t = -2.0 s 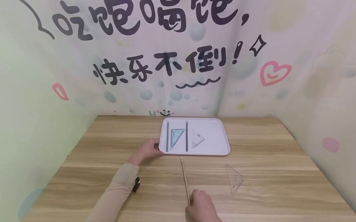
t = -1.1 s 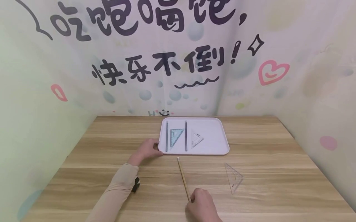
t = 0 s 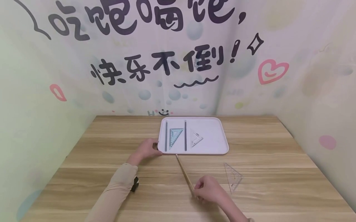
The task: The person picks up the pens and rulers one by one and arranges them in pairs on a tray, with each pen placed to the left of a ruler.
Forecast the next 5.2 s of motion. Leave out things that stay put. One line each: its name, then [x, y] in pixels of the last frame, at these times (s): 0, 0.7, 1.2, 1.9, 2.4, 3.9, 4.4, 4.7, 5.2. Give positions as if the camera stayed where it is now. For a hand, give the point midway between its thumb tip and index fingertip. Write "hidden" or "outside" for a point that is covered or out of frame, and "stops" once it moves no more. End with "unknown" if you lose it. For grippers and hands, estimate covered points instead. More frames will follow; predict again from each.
light wooden pencil: [185, 176] [186, 177] [191, 169] [195, 158] [198, 151] [204, 142] [206, 142] [208, 141] [209, 139]
right hand: [194, 193] [197, 193] [199, 183] [202, 171] [205, 165] [208, 157] [209, 155] [210, 154] [210, 151]

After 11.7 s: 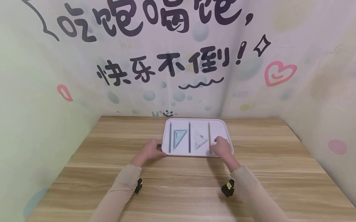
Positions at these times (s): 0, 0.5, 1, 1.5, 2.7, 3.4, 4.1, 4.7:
right hand: [213, 144] [214, 142] [214, 138] [218, 142] [235, 172] [236, 176] [237, 178] [237, 179]

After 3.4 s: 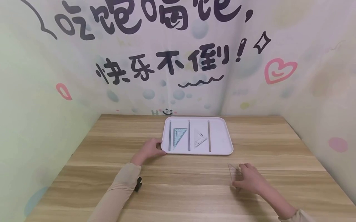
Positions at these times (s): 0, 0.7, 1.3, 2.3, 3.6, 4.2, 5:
clear purplish triangle ruler: [236, 177] [236, 177] [236, 176] [236, 176] [237, 178] [236, 177] [228, 166]
right hand: [236, 174] [236, 176] [237, 178] [237, 176] [237, 172] [235, 170] [230, 159]

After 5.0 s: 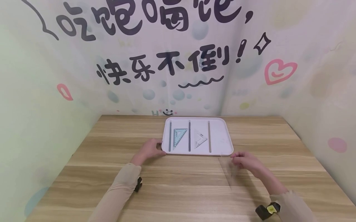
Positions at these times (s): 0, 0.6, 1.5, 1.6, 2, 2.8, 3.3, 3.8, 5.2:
clear purplish triangle ruler: [228, 166] [227, 153] [225, 142] [225, 141] [223, 140] [220, 138] stops
right hand: [230, 159] [229, 149] [228, 138] [228, 137] [226, 135] [223, 133] stops

